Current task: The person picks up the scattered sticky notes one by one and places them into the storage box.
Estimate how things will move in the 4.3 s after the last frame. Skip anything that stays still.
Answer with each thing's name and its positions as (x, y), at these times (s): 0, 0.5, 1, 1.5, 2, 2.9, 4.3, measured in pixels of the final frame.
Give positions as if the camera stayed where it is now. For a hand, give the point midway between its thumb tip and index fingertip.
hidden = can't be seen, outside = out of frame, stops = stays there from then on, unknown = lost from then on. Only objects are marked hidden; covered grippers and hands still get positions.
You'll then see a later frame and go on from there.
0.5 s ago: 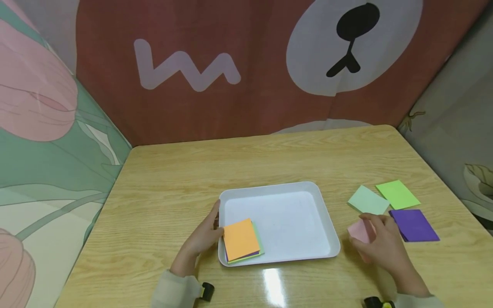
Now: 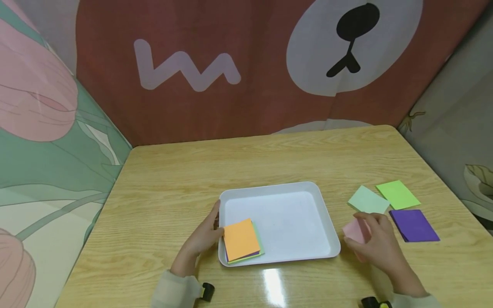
pink sticky note pad: (357, 234) (351, 233) (348, 232) (343, 232) (338, 231) (330, 228) (320, 229)
right hand: (352, 229) (346, 228) (342, 227) (338, 227) (334, 226) (326, 225) (315, 226)

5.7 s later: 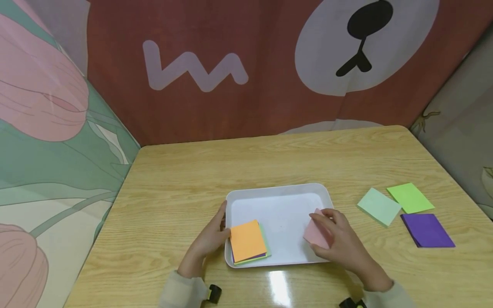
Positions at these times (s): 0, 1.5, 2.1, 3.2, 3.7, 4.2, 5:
pink sticky note pad: (319, 232) (311, 234) (308, 234) (307, 236) (308, 236) (313, 237) (313, 237)
right hand: (313, 231) (306, 235) (303, 235) (303, 237) (303, 235) (309, 226) (326, 219)

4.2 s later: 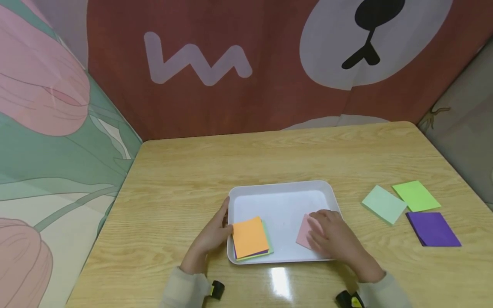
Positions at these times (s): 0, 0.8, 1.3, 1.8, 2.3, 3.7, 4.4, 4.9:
right hand: (312, 223) (329, 217) (338, 217) (343, 216) (348, 213) (365, 212) (367, 211) (373, 210)

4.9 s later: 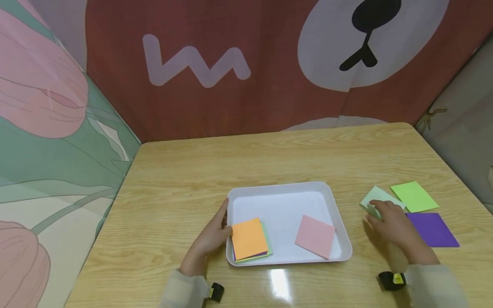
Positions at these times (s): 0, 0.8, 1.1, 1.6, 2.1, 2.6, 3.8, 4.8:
pale mint green sticky note pad: (383, 204) (383, 204) (383, 204) (380, 204) (379, 204) (377, 206) (367, 204) (358, 206)
right hand: (371, 210) (373, 205) (374, 205) (376, 204) (375, 201) (376, 204) (366, 201) (357, 203)

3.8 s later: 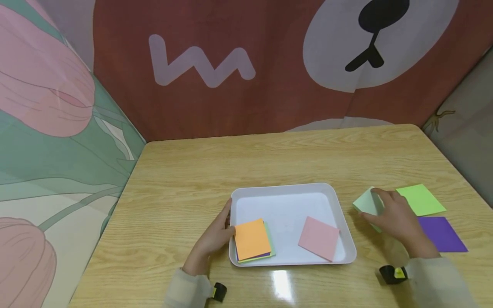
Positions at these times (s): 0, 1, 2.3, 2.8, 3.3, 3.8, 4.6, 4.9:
pale mint green sticky note pad: (372, 206) (363, 208) (352, 212) (347, 215) (344, 215) (341, 217) (336, 218) (334, 219)
right hand: (371, 203) (361, 205) (350, 211) (346, 213) (342, 214) (339, 215) (334, 217) (332, 218)

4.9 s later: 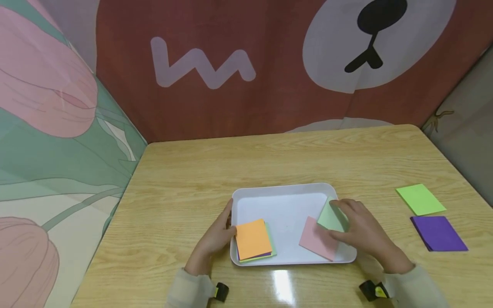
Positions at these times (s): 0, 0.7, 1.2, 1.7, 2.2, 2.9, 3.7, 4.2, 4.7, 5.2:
pale mint green sticky note pad: (334, 218) (330, 221) (328, 221) (325, 223) (323, 224) (318, 228) (317, 233) stops
right hand: (333, 218) (328, 220) (325, 222) (323, 223) (320, 225) (313, 230) (312, 233) stops

